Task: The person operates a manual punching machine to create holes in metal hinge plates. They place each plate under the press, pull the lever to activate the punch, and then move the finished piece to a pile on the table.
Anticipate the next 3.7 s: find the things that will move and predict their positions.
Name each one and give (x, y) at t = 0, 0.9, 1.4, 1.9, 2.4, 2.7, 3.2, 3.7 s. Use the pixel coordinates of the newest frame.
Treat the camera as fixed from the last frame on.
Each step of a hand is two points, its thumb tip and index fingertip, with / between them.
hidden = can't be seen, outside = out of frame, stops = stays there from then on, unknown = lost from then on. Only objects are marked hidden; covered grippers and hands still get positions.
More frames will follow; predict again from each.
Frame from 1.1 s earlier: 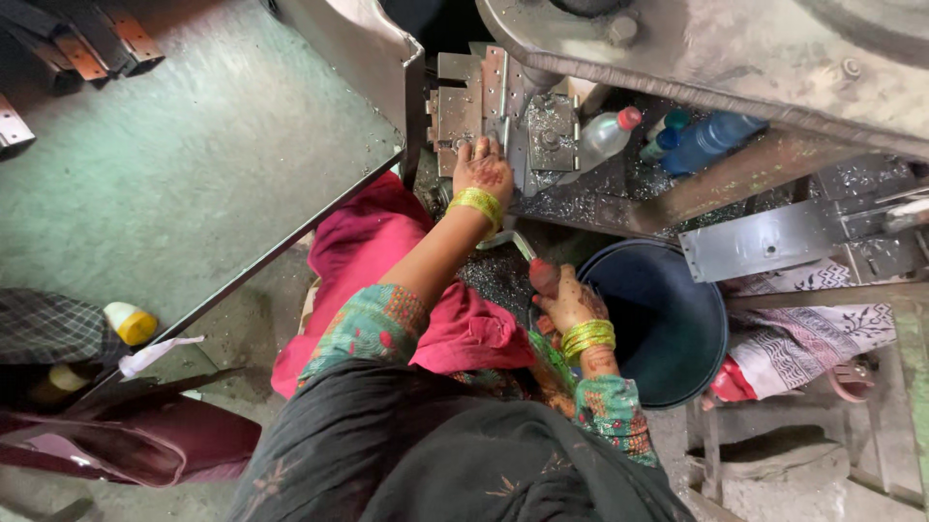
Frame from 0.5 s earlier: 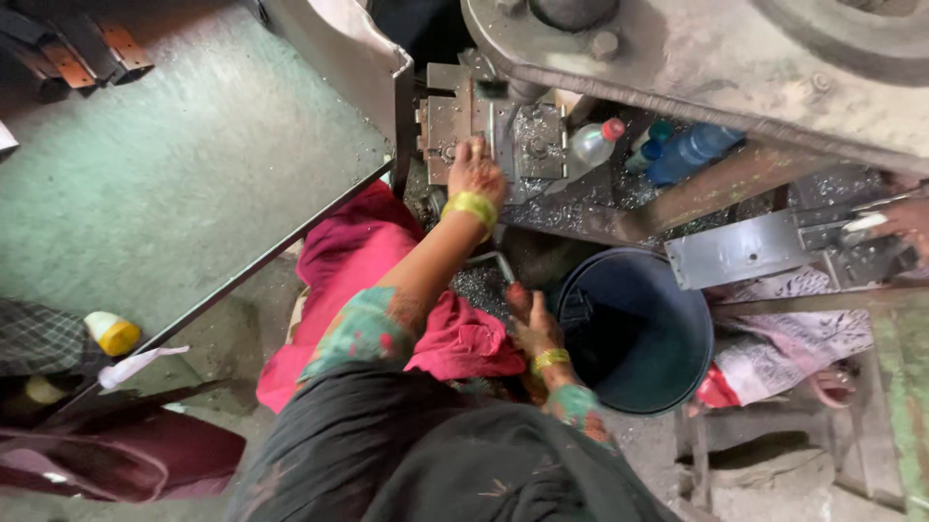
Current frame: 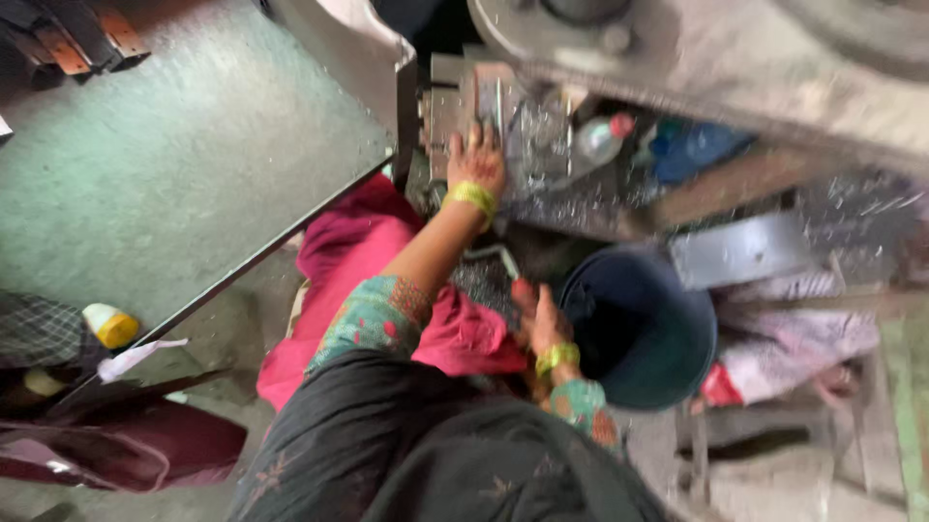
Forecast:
steel hinge: (498, 116) (495, 99) (512, 190) (501, 175) (499, 144) (496, 130) (497, 114) (498, 89)
left hand: (495, 160)/(491, 150) (488, 129)/(486, 100) (499, 195)/(516, 179) (497, 195)/(493, 189) (493, 175)/(489, 167) (496, 169)/(486, 171) (493, 153)/(493, 128) (482, 155)/(482, 132)

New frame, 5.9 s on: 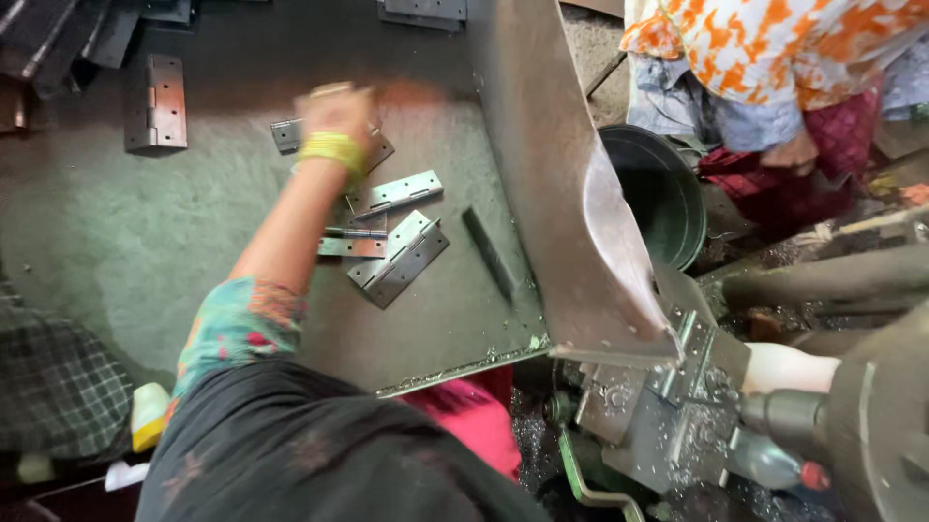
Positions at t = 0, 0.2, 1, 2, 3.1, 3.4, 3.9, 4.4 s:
metal lever with red grip: (627, 505) (627, 505) (626, 503) (618, 492) (576, 484) (565, 482) (570, 471) (570, 476)
steel hinge: (489, 252) (489, 252) (522, 406) outside outside (724, 508) (726, 469) (740, 445)
steel hinge: (331, 142) (375, 163) (376, 259) stops
steel hinge: (395, 194) (407, 195) (380, 273) (419, 289) stops
left hand: (390, 134)/(382, 99) (372, 175)/(368, 149) (464, 270)/(470, 258) (545, 413)/(550, 379) (581, 389)/(590, 363) (592, 384)/(584, 366) (602, 365)/(609, 338) (610, 332)/(627, 295)

